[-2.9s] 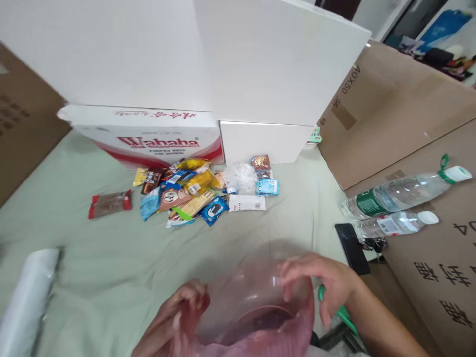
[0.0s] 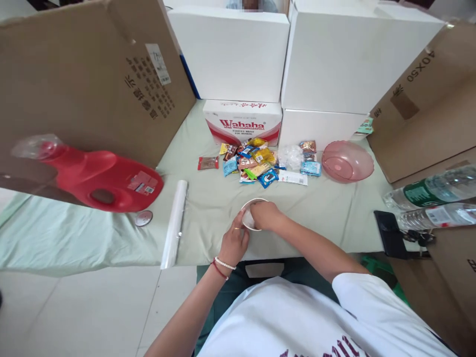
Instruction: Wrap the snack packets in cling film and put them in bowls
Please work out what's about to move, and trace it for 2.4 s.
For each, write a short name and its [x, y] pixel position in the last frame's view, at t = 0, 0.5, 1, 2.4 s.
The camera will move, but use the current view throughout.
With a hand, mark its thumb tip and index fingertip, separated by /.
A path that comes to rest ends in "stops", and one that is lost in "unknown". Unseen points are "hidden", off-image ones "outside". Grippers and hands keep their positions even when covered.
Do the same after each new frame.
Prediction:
white paper bowl: [254, 214] [272, 214] [268, 216] hidden
crumpled wad of cling film: [250, 216] hidden hidden [290, 152]
left hand: [245, 231]/[245, 210] [249, 228]/[260, 216] [258, 231]/[266, 230] [239, 237]/[242, 231]

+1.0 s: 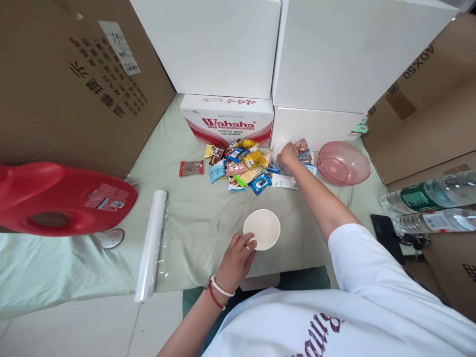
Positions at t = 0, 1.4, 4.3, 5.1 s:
brown snack packet: [301, 146] [301, 146] [334, 133] [337, 154]
left hand: [252, 248]/[260, 245] [230, 253]/[234, 246] stops

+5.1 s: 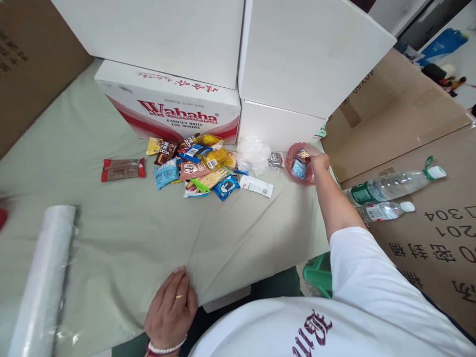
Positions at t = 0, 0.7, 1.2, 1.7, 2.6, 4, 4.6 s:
dark brown and white snack packet: [275, 159] [274, 159] [310, 152] [311, 171] [315, 174] stops
clear cling film sheet: hidden hidden hidden hidden [286, 252] [225, 276] [230, 269]
left hand: [187, 281]/[193, 274] [187, 283]/[193, 273] [187, 283]/[193, 274] [187, 284]/[193, 274] [217, 284]/[220, 269] [183, 244]/[177, 245] [207, 252]/[209, 252]
right hand: [312, 155]/[314, 155] [277, 167]/[275, 161] [311, 155]/[311, 153] [304, 157]/[306, 160] [295, 222]/[298, 223] [244, 297]/[236, 304] [245, 242]/[254, 219]

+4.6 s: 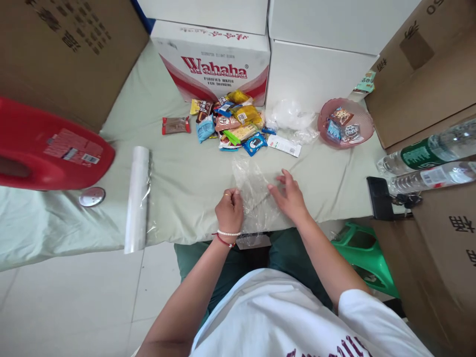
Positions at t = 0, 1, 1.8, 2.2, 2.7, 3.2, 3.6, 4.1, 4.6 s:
clear cling film sheet: [254, 196] [250, 187] [245, 199] [245, 199] [245, 199] [245, 199] [245, 199] [244, 190] [243, 177]
green-edged wafer packet: [241, 133] [241, 133] [274, 169] [294, 170] [247, 183] stops
left hand: [237, 192]/[238, 194] [230, 193]/[226, 174] [231, 192]/[226, 174] [231, 192]/[224, 173] [229, 192]/[225, 173] [230, 192]/[224, 173] [214, 194]/[219, 181] [210, 213]/[232, 194] [208, 178]/[203, 177]
right hand: [269, 188]/[279, 171] [278, 161]/[277, 159] [280, 169]/[273, 162] [297, 175]/[298, 161] [244, 185]/[238, 181] [246, 188]/[240, 175] [264, 233]/[257, 212] [270, 198]/[262, 198] [273, 171]/[270, 170]

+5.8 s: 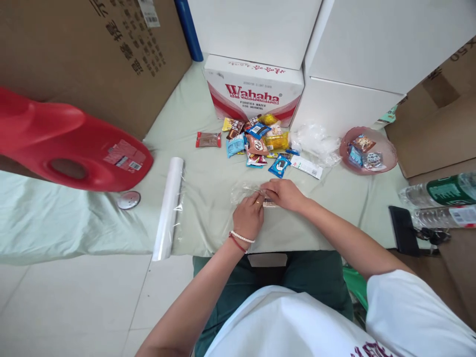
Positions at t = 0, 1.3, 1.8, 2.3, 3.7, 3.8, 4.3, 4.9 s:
clear cling film sheet: [257, 194] [283, 208] [280, 211] [281, 209] [266, 205] [269, 204] [290, 188] [346, 145]
green-edged wafer packet: [266, 197] [274, 204] [273, 208] [272, 208] [269, 204] [272, 204] [289, 187] [346, 145]
left hand: [259, 205]/[266, 195] [279, 208]/[281, 208] [271, 219]/[283, 208] [274, 222]/[283, 205] [252, 203]/[253, 200] [254, 203]/[253, 199] [263, 211]/[257, 200] [237, 225]/[240, 221]
right hand: [264, 189]/[260, 190] [270, 234]/[263, 230] [294, 206]/[289, 205] [299, 206]/[303, 206] [258, 219]/[258, 209] [251, 220]/[257, 208] [291, 195]/[292, 188] [347, 140]/[349, 134]

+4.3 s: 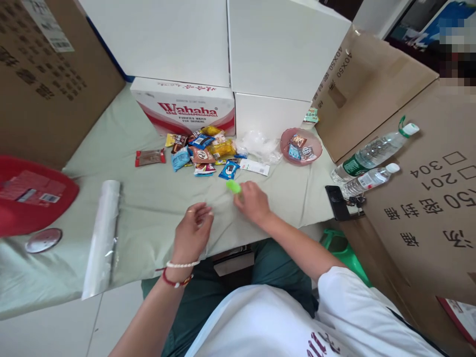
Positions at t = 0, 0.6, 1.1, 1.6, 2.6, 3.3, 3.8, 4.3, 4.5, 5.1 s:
clear cling film sheet: [234, 187] [287, 145] stops
green-edged wafer packet: [234, 187] [287, 145] stops
clear cling film sheet: hidden hidden [272, 154] [276, 185] [240, 231] [236, 219] [236, 241] [240, 239] [232, 234] [225, 221]
left hand: [209, 214]/[205, 206] [191, 236]/[194, 231] [191, 235]/[195, 231] [192, 231]/[195, 230] [238, 229]/[239, 223] [210, 232]/[209, 227] [227, 234]/[236, 211] [227, 238]/[234, 228] [213, 220]/[213, 221] [190, 212]/[191, 216]
right hand: [238, 194]/[238, 188] [287, 141]/[288, 135] [277, 151]/[277, 151] [281, 185]/[284, 187] [245, 231]/[243, 223] [262, 215]/[259, 215] [254, 235]/[246, 239] [257, 234]/[249, 236] [262, 233]/[253, 233] [248, 223]/[248, 206]

